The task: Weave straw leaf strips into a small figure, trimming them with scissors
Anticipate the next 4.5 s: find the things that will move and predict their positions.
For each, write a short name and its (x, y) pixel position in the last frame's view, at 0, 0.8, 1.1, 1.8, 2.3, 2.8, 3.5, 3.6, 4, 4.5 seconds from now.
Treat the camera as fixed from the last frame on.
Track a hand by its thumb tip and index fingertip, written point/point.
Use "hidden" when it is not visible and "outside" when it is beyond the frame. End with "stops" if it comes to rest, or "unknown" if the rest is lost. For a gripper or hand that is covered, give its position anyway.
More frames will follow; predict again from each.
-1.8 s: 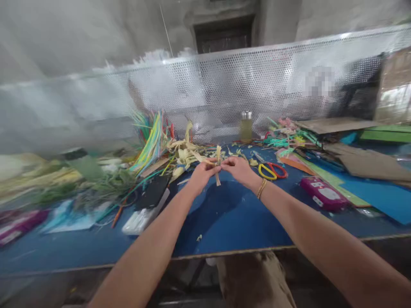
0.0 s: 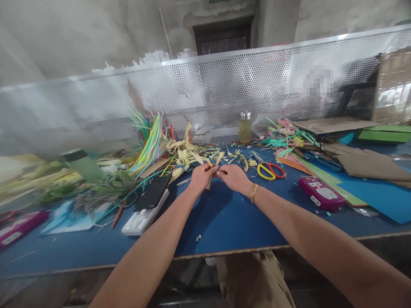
woven straw leaf figure: (215, 168) (217, 163) (218, 166) (219, 167) (213, 160) (213, 162) (217, 164) stops
left hand: (220, 168)/(219, 170) (218, 168)/(219, 162) (221, 171)/(221, 166) (223, 169)/(223, 173) (216, 165)/(215, 162) (217, 164)/(218, 168) stops
right hand: (219, 173)/(221, 180) (223, 165)/(221, 165) (223, 160)/(223, 162) (224, 158)/(228, 165) (224, 157)/(222, 160) (221, 165)/(217, 161) (220, 163)/(225, 158) (219, 163)/(224, 159) (220, 163)/(222, 164) (218, 164)/(224, 166)

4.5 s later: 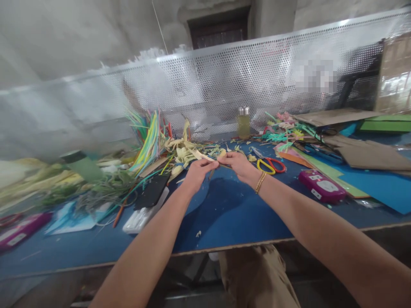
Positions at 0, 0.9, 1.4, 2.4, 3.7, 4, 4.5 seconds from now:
woven straw leaf figure: (217, 161) (219, 162) (218, 159) (217, 158) (208, 156) stops
left hand: (219, 164)/(218, 166) (223, 167)/(220, 173) (215, 158)/(221, 168) (212, 155)/(218, 162) (213, 156)/(212, 162) (213, 160)/(213, 162) (211, 159)/(210, 160)

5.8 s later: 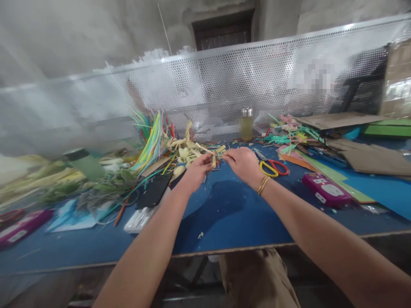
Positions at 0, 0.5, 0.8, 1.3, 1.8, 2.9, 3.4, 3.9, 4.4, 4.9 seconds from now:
woven straw leaf figure: (214, 157) (214, 157) (213, 155) (213, 157) (217, 161) (217, 162) (220, 162) (224, 162) (220, 158) (223, 161)
left hand: (217, 165)/(218, 158) (214, 159)/(214, 165) (216, 161)/(216, 152) (214, 160)/(211, 156) (218, 164)/(215, 161) (223, 166)/(220, 168) (223, 164)/(221, 165) (227, 165)/(228, 166) (222, 163)/(220, 163) (224, 164)/(223, 166)
right hand: (224, 157)/(223, 159) (224, 162)/(222, 162) (221, 162)/(223, 164) (221, 164)/(220, 166) (220, 158)/(218, 158) (216, 162)/(221, 167) (220, 155)/(224, 162) (225, 150)/(228, 158) (232, 141)/(226, 151) (226, 148)/(226, 154)

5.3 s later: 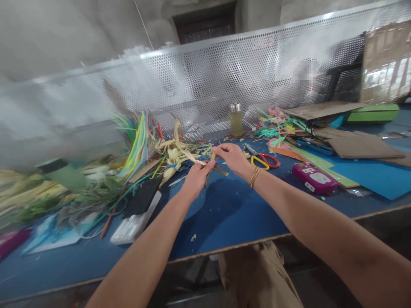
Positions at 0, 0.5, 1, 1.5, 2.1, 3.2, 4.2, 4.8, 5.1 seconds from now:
left hand: (216, 161)/(218, 168) (218, 157)/(220, 169) (218, 159)/(222, 168) (211, 160)/(211, 163) (209, 159)/(207, 161) (213, 166)/(211, 168) (217, 167)/(215, 167) (216, 168)/(213, 170) (205, 159)/(203, 159)
right hand: (213, 148)/(214, 156) (211, 147)/(214, 159) (213, 149)/(216, 161) (216, 142)/(216, 155) (211, 160)/(211, 162) (215, 144)/(217, 146) (209, 158)/(213, 163) (209, 157)/(208, 161) (214, 162)/(215, 157)

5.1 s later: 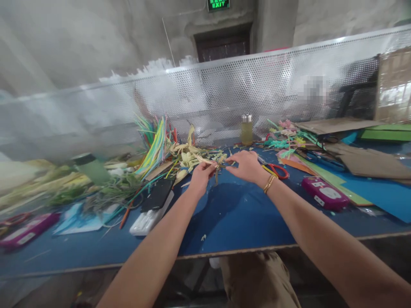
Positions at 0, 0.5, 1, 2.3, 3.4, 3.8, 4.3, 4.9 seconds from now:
left hand: (217, 164)/(215, 164) (222, 164)/(223, 168) (229, 174)/(227, 177) (215, 163)/(212, 167) (214, 162)/(213, 167) (217, 163)/(219, 168) (218, 163)/(215, 166) (221, 168)/(222, 164)
right hand: (226, 167)/(227, 163) (222, 162)/(229, 167) (223, 162)/(227, 166) (220, 167)/(220, 159) (223, 166)/(220, 170) (220, 167)/(220, 171) (222, 167)/(219, 172) (223, 164)/(225, 164)

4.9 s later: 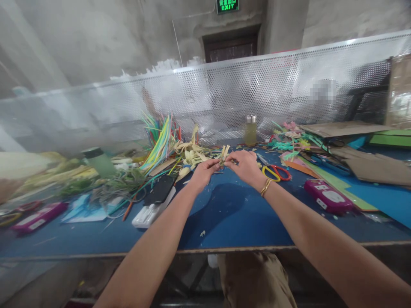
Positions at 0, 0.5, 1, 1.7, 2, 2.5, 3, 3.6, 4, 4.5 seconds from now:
left hand: (222, 167)/(224, 163) (220, 167)/(223, 166) (219, 166)/(222, 165) (220, 163)/(216, 171) (218, 162)/(215, 168) unknown
right hand: (225, 163)/(227, 163) (227, 164)/(225, 169) (226, 165)/(222, 165) (224, 165)/(225, 165) (223, 169)/(219, 167) (221, 168)/(220, 168) (219, 164)/(225, 170) (220, 162)/(224, 171) (224, 161)/(225, 154) (224, 165)/(217, 165)

